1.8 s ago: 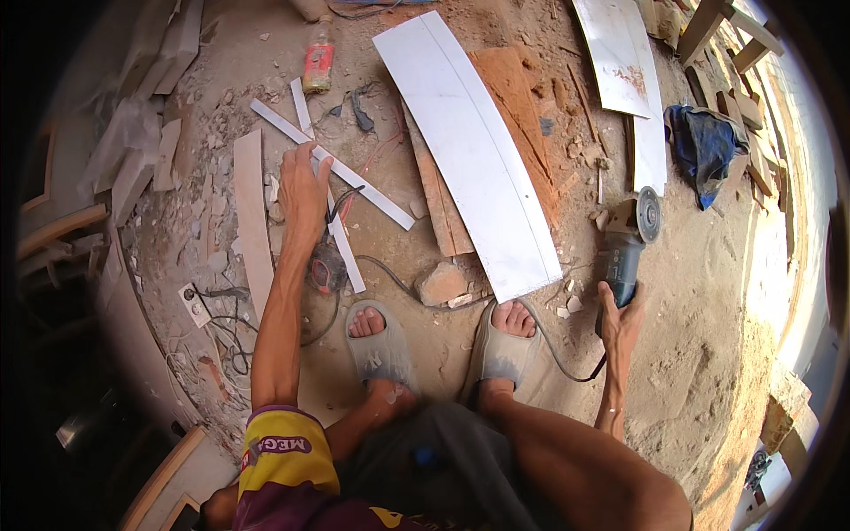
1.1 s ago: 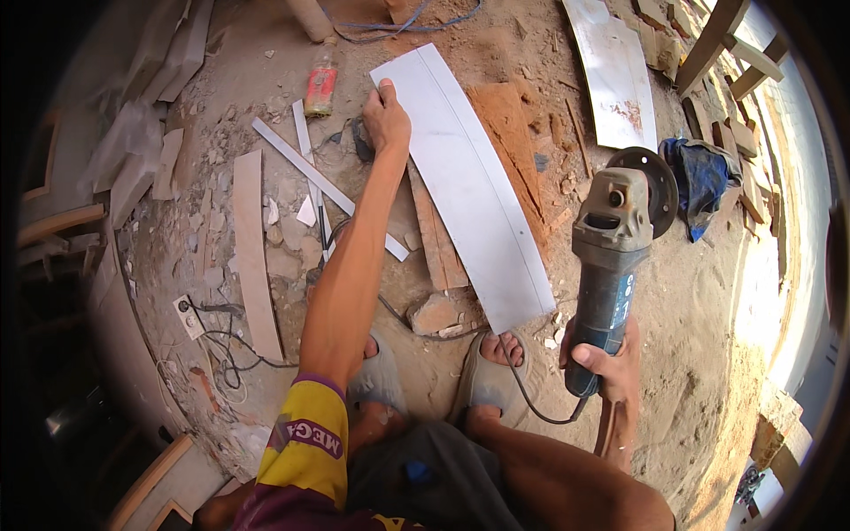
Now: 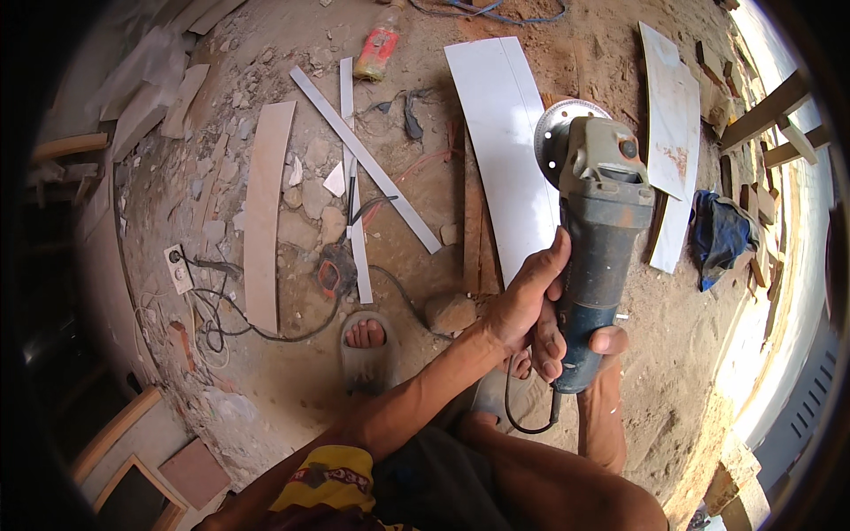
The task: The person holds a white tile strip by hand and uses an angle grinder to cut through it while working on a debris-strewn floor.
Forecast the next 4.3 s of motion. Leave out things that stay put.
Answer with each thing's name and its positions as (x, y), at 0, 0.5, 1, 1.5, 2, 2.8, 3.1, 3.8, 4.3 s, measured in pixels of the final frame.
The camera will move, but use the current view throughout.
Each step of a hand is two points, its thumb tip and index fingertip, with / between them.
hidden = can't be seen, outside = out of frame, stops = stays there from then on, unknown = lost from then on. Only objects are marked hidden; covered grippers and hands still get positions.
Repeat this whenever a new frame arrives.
blue angle grinder: (596, 246) (508, 161) (487, 80) (482, 80) (478, 77) (482, 75) (496, 80) (548, 74) (473, 68)
wide white tile with marked line: (511, 166) (511, 166) (511, 166) (514, 190) (508, 171) (504, 182) (506, 171) (503, 179) (510, 183)
left hand: (545, 225)/(593, 266) (516, 219)/(464, 182) (520, 237)/(478, 189) (484, 236)/(459, 127) (485, 239)/(443, 110) (496, 245)/(456, 137) (508, 221)/(453, 122) (462, 69)/(455, 80) (501, 254)/(462, 151)
right hand: (599, 344)/(547, 285) (493, 256)/(516, 195) (475, 142)/(501, 120) (470, 130)/(495, 109) (467, 124)/(491, 112) (465, 118)/(493, 105) (476, 120)/(503, 104) (510, 82)/(531, 62) (462, 113)/(490, 98)

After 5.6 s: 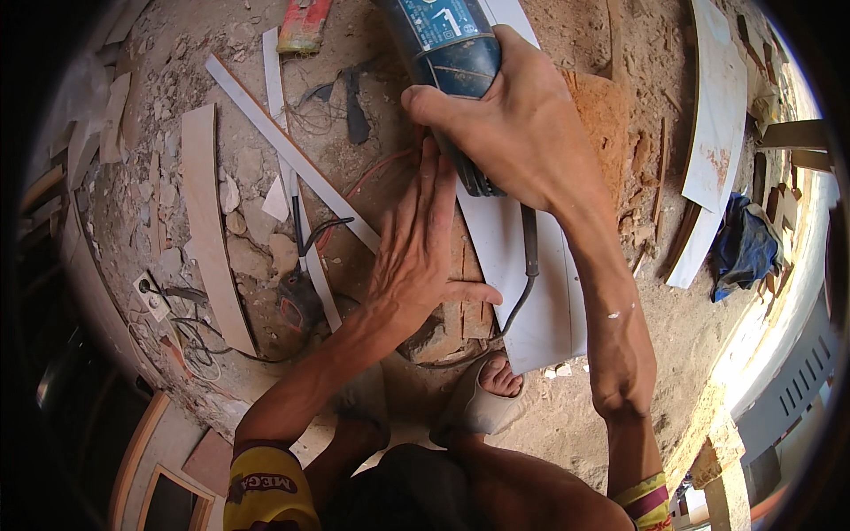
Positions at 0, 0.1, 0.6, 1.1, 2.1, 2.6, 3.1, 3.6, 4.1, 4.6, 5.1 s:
blue angle grinder: (444, 29) (443, 30) (443, 30) (444, 29) (445, 37) (446, 35) (453, 44) (454, 48) (459, 50) (466, 67) (470, 76)
wide white tile with marked line: (494, 226) (493, 226) (495, 226) (494, 226) (497, 234) (495, 233) (498, 244) (498, 247) (501, 248) (507, 268) (512, 280)
right hand: (421, 103)/(473, 73) (421, 105)/(471, 74) (417, 104)/(471, 77) (417, 102)/(473, 80) (430, 116)/(479, 85) (428, 115)/(474, 86) (430, 124)/(480, 92) (431, 129)/(479, 99) (425, 129)/(475, 98) (438, 149)/(486, 113) (442, 163)/(486, 123)

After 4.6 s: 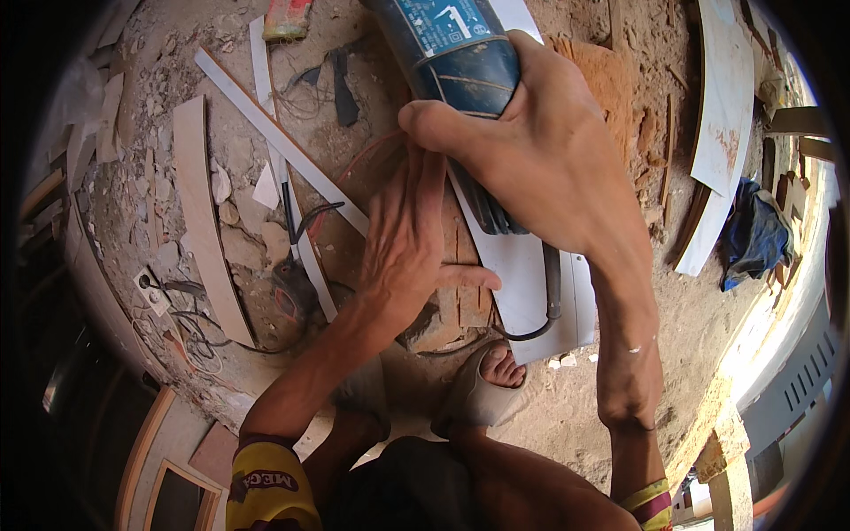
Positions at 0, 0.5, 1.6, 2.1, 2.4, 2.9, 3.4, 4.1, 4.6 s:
blue angle grinder: (449, 36) (452, 45) (460, 61) (468, 75) (472, 84) (476, 99) (480, 112) (490, 131) (496, 148)
wide white tile with marked line: (505, 252) (511, 265) (517, 285) (520, 297) (519, 303) (523, 314) (539, 87) (547, 103) (551, 117)
left hand: (491, 284)/(428, 151) (491, 285)/(429, 156) (488, 285)/(436, 163) (473, 285)/(428, 152) (470, 286)/(428, 136) (469, 286)/(429, 135) (466, 278)/(431, 132) (472, 257)/(434, 129) (468, 231)/(455, 160)
right hand: (418, 121)/(475, 85) (423, 136)/(475, 96) (435, 158)/(480, 119) (441, 175)/(483, 134) (450, 184)/(494, 142) (458, 204)/(496, 157) (469, 219)/(500, 167) (475, 240)/(506, 187) (479, 259)/(508, 204)

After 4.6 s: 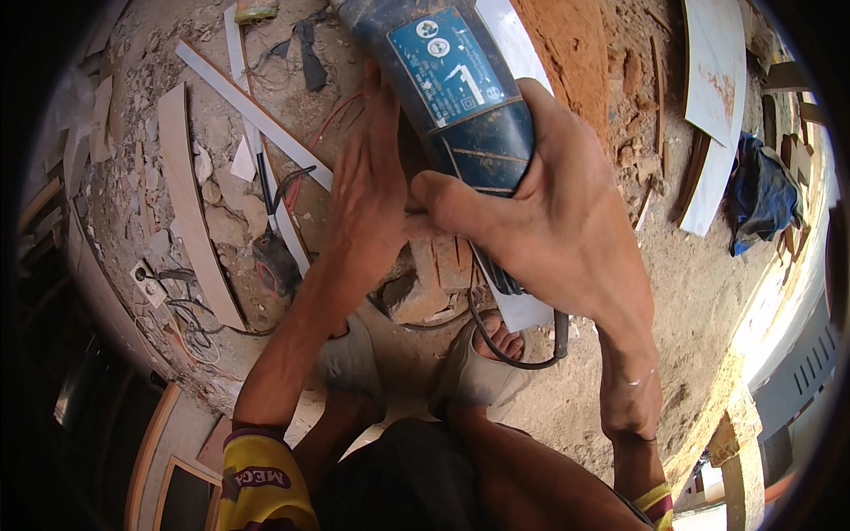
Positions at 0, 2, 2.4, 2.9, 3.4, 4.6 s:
blue angle grinder: (449, 76) (471, 128) (476, 142) (484, 159) (491, 176) (502, 210)
wide white tile with marked line: (521, 56) (538, 101) (541, 112) (549, 124) (553, 138) (558, 162)
left hand: (443, 184)/(420, 107) (431, 205)/(387, 82) (437, 202)/(377, 80) (441, 201)/(376, 73) (442, 206)/(380, 74) (435, 187)/(396, 70)
right hand: (437, 193)/(474, 140) (467, 250)/(499, 187) (472, 262)/(502, 198) (477, 276)/(504, 217) (484, 293)/(514, 232) (491, 318)/(526, 255)

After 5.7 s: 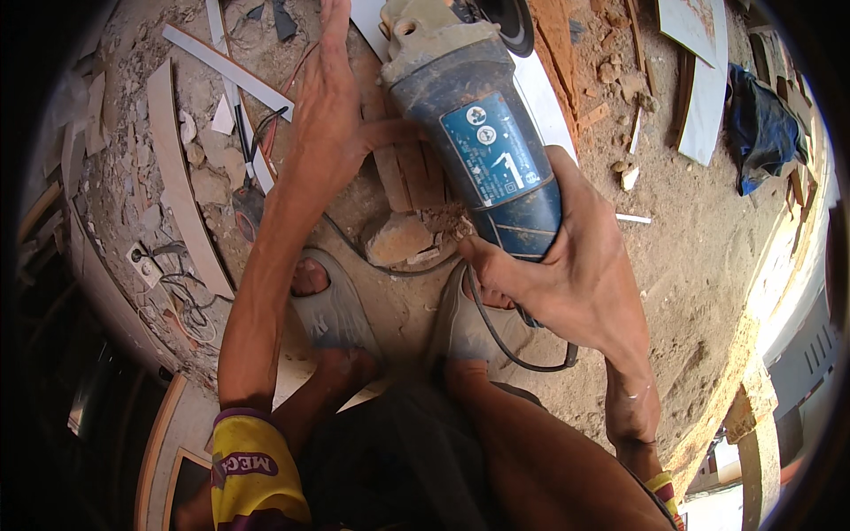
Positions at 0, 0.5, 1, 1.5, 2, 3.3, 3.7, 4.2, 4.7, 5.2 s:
blue angle grinder: (475, 129) (483, 142) (493, 157) (501, 172) (509, 186) (520, 214) (523, 223) (528, 234) (533, 244) (535, 252)
wide white tile with marked line: (538, 96) (542, 104) (547, 116) (397, 39) (402, 46) (424, 61) (430, 67) (437, 73) (447, 75) (452, 76)
left hand: (394, 101)/outside (396, 103)/outside (363, 59)/(328, 1) (362, 57)/outside (355, 50)/outside (413, 120)/outside (427, 124)/outside stops
right hand: (474, 249)/(509, 181) (480, 261)/(514, 190) (487, 280)/(519, 204) (493, 288)/(524, 215) (502, 296)/(526, 228) (515, 316)/(541, 241) (518, 324)/(538, 255) (518, 332)/(539, 268) (521, 339)/(543, 276) (522, 344)/(543, 284)

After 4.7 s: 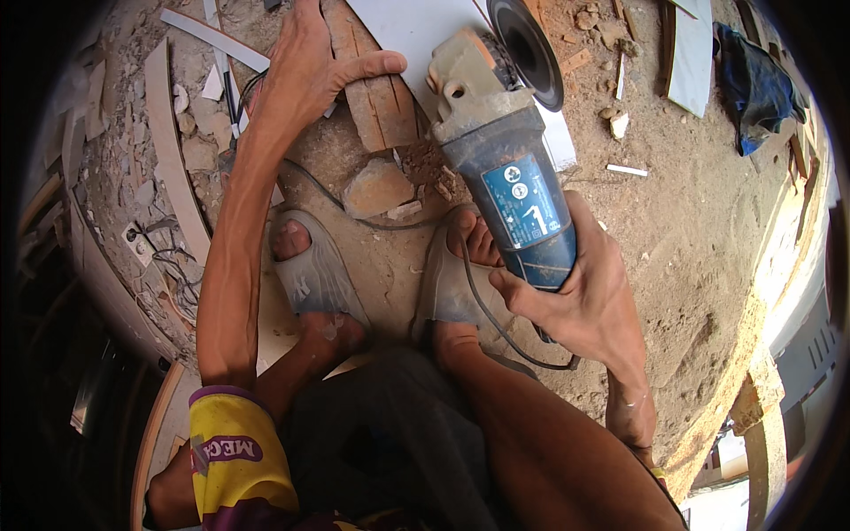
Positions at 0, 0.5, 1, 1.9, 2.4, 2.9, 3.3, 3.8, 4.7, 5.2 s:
blue angle grinder: (511, 178) (514, 187) (517, 197) (528, 216) (531, 225) (535, 235) (537, 241) (542, 252) (548, 262) (551, 269)
wide white tile with marked line: (417, 24) (423, 25) (428, 29) (436, 36) (440, 40) (443, 45) (445, 48) (448, 52) (455, 59) hidden
right hand: (503, 282)/(527, 216) (505, 290)/(528, 227) (508, 297)/(533, 232) (515, 309)/(541, 249) (519, 317)/(545, 257) (519, 323)/(547, 263) (521, 327)/(549, 268) (528, 335)/(558, 274) (530, 342)/(560, 284) (532, 344)/(561, 297)

